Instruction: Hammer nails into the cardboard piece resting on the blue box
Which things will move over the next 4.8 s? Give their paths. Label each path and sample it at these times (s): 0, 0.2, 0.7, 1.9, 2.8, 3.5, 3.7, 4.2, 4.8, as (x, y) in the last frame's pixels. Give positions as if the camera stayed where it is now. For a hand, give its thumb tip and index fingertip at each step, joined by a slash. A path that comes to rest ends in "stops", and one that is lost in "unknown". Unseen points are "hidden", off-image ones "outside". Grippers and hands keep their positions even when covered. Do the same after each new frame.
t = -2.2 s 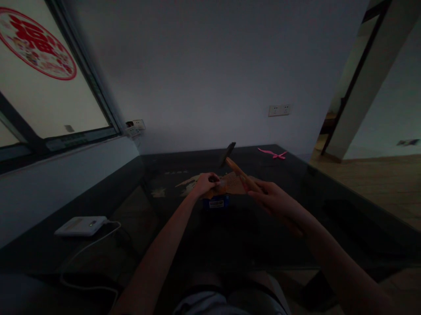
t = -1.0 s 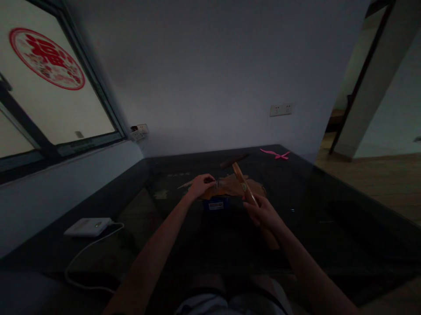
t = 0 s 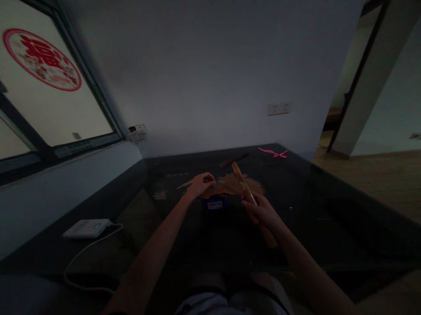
small metal nail: hidden hidden hidden (210, 185) (219, 178) stops
left hand: (215, 182)/(215, 181) (207, 181)/(207, 175) (208, 219)/(212, 215) (210, 187)/(210, 185) (219, 178)/(218, 177) (219, 178)/(219, 177) (220, 178)/(219, 177) stops

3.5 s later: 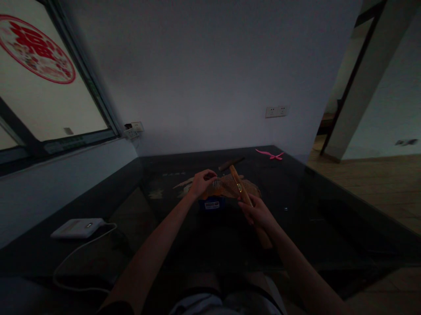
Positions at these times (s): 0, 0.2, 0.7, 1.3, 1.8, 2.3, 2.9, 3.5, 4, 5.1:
wooden-handled hammer: (244, 194) (244, 194) (244, 192) (249, 188) (248, 188) (248, 184) (247, 187) stops
right hand: (238, 203)/(239, 200) (237, 202)/(239, 200) (238, 201)/(239, 198) (245, 201)/(244, 199) (245, 201)/(245, 199) (245, 197)/(247, 197) (245, 199)/(244, 197) stops

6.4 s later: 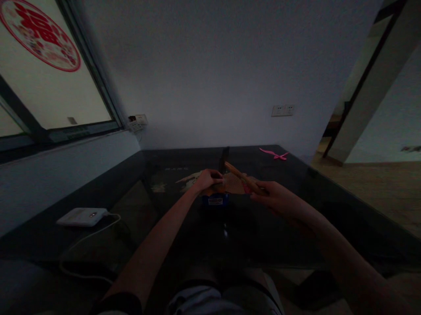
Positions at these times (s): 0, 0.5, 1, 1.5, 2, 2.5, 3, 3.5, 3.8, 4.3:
left hand: (223, 181)/(222, 179) (223, 181)/(222, 179) (223, 181)/(222, 180) (222, 181)/(222, 179) (223, 181)/(222, 179) (219, 181)/(219, 178) (220, 181)/(219, 180) (220, 181)/(219, 179) (220, 181)/(219, 180) (216, 178)/(216, 169)
right hand: (252, 198)/(246, 192) (252, 198)/(247, 191) (252, 200)/(248, 195) (250, 200)/(247, 196) (250, 200)/(246, 196) (249, 197)/(243, 190) stops

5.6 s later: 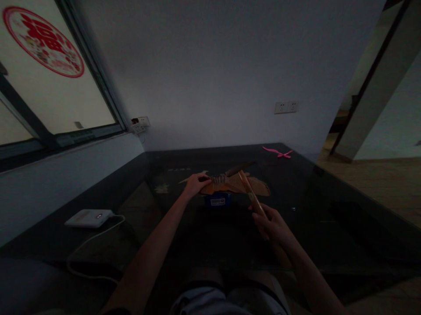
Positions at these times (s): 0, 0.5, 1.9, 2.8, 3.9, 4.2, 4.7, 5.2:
wooden-handled hammer: (256, 203) (256, 203) (242, 192) (242, 192) (301, 238) (323, 252) (334, 242) (331, 252)
left hand: (211, 181)/(210, 180) (210, 180)/(210, 180) (215, 179)/(215, 177) (215, 179)/(215, 177) (193, 186)/(193, 181) (198, 197)/(200, 187) (211, 205)/(206, 186) (213, 203)/(207, 187)
right hand: (252, 213)/(249, 209) (252, 213)/(250, 209) (236, 200)/(236, 200) (237, 200)/(239, 200) (298, 268)/(287, 247) (301, 266)/(296, 246) (327, 256)/(319, 239) (319, 250)/(312, 234)

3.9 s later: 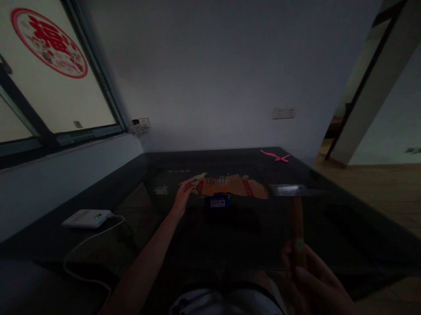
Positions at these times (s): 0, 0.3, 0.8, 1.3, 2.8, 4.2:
wooden-handled hammer: (298, 238) (319, 251) (329, 241) (327, 252) (274, 209) (271, 208)
brown cardboard piece with nails: (232, 186) (232, 186) (230, 186) (232, 186) (275, 175) (275, 175)
blue box: (218, 202) (218, 202) (216, 202) (218, 202) (260, 188) (260, 188)
left hand: (193, 187)/(193, 183) (198, 198)/(200, 189) (210, 207)/(206, 188) (213, 205)/(207, 189) (243, 190)/(237, 182) (244, 210)/(244, 200)
right hand: (296, 266)/(286, 247) (299, 264)/(294, 245) (323, 255)/(316, 239) (316, 249)/(309, 235) (261, 214)/(258, 207) (258, 210)/(258, 208)

